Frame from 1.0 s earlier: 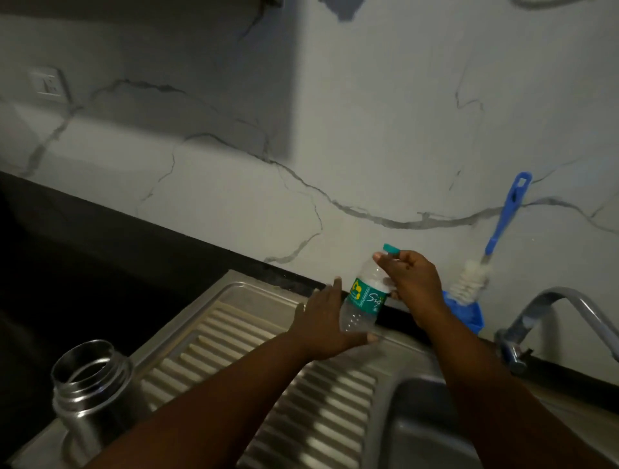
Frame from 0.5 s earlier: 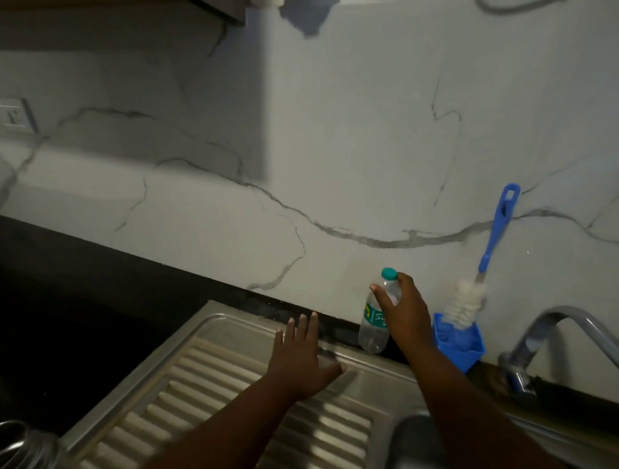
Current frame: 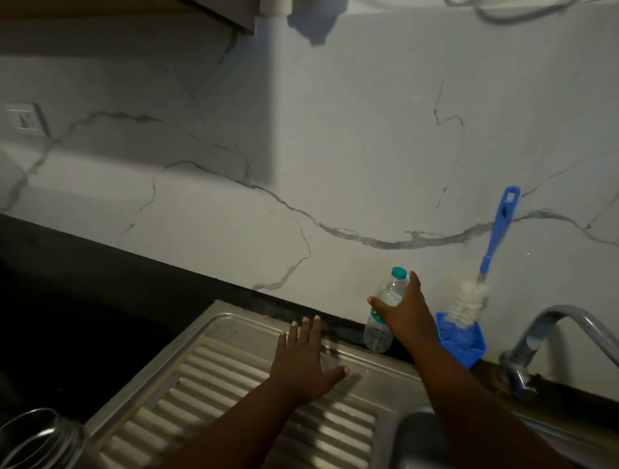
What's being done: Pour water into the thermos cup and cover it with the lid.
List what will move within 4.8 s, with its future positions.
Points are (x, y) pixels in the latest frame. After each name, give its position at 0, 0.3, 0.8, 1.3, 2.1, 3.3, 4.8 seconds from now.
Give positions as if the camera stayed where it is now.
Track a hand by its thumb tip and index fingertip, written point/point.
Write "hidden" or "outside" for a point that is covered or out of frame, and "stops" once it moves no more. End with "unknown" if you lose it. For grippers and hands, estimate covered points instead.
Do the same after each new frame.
steel thermos body: (41, 450) (41, 450) (41, 450) outside outside outside outside
black thermos stopper: hidden hidden outside outside (127, 389) (131, 401) (136, 388)
left hand: (347, 364)/(316, 313) (346, 368)/(312, 314) (324, 386)/(287, 314) outside outside/(31, 416) outside/(70, 427) outside/(76, 416)
right hand: (367, 299)/(408, 270) (364, 319)/(404, 286) (304, 353)/(348, 306) outside outside/(28, 406) outside/(19, 406) outside/(54, 408)

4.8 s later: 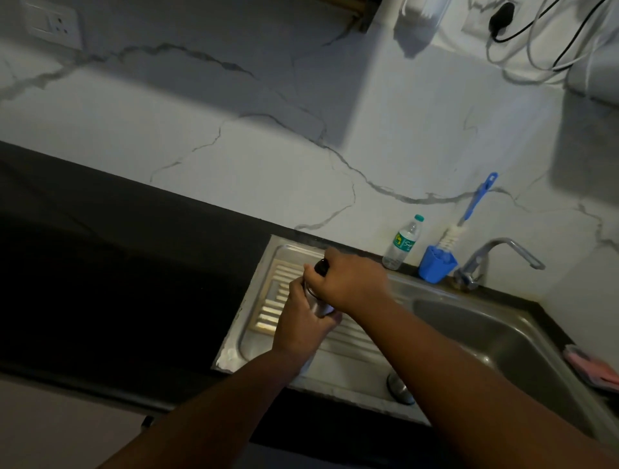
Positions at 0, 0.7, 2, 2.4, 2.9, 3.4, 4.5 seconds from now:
steel thermos cup lid: (399, 388) (399, 381) (323, 282) (325, 285) (327, 284) (326, 283) (323, 280)
right hand: (306, 264)/(327, 265) (392, 395)/(401, 371) (333, 298)/(302, 271) (286, 252)/(331, 279) (298, 268)/(327, 273) (300, 266)/(324, 269) (306, 275)/(328, 266)

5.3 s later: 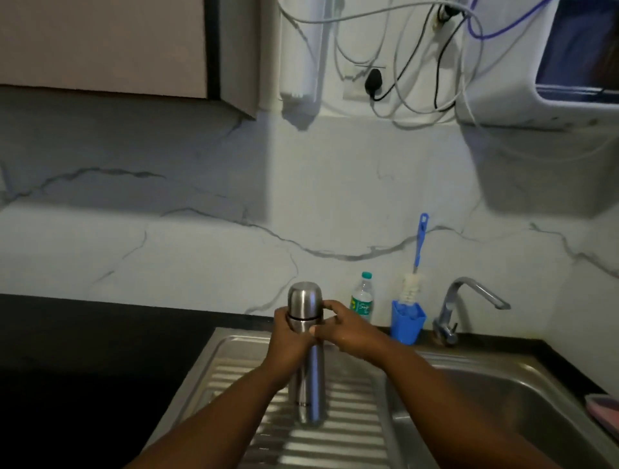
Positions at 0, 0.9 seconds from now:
steel thermos body: (307, 367) (348, 331)
steel thermos cup lid: (305, 301) (343, 292)
left hand: (326, 335)/(302, 312) (361, 317)/(338, 295)
right hand: (311, 331)/(314, 308) (354, 317)/(347, 288)

